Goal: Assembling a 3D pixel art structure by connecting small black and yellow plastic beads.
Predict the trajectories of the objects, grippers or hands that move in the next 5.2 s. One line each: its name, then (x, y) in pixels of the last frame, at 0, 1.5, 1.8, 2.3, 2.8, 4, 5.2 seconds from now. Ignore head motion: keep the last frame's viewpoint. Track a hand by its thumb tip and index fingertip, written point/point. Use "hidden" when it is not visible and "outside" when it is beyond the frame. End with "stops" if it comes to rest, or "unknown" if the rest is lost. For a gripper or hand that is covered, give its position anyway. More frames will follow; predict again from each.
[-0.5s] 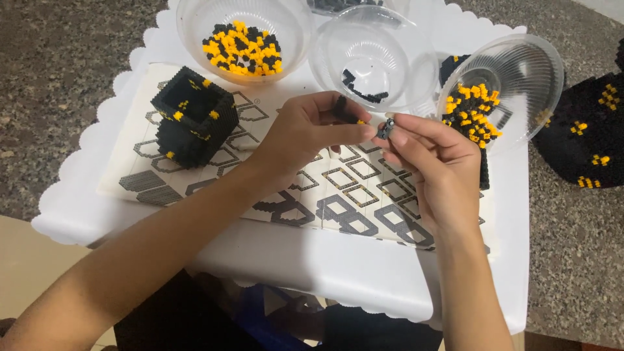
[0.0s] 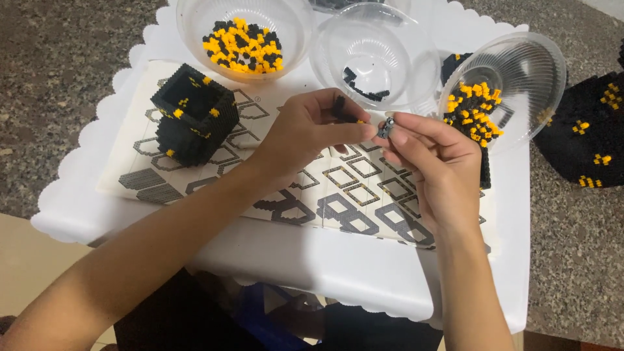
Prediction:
black and yellow bead strip: (364, 123) (364, 130) (368, 131) (369, 129) (366, 130) (352, 159) (337, 159)
small white plastic hammer: (252, 146) (252, 146) (252, 146) (252, 146) (252, 146) (366, 149) (318, 155)
left hand: (371, 133)/(366, 121) (374, 136)/(364, 129) (377, 140)/(366, 132) (377, 136)/(368, 127) (374, 138)/(369, 126) (342, 153)/(345, 154) (309, 155)/(309, 158)
right hand: (396, 137)/(397, 120) (385, 146)/(397, 124) (388, 143)/(403, 127) (388, 139)/(401, 119) (384, 139)/(393, 121) (356, 170)/(352, 150) (357, 167)/(353, 145)

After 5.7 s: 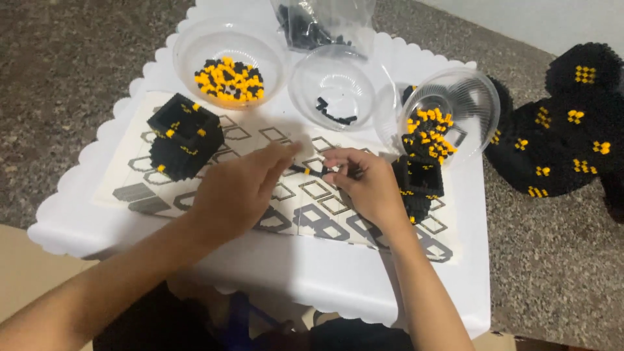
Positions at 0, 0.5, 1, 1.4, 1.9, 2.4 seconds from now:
black and yellow bead strip: (308, 172) (310, 168) (314, 171) (311, 171) (304, 170) (313, 152)
small white plastic hammer: (300, 149) (317, 164) (319, 162) (318, 168) (285, 146) hidden
left hand: (287, 162)/(290, 161) (300, 168)/(309, 171) (305, 171)/(313, 169) (304, 174)/(312, 171) (279, 156)/(289, 146) (292, 135)/(295, 120)
right hand: (330, 177)/(322, 159) (327, 176)/(326, 158) (327, 181)/(325, 159) (328, 179)/(325, 157) (327, 179)/(323, 158) (333, 162)/(337, 132)

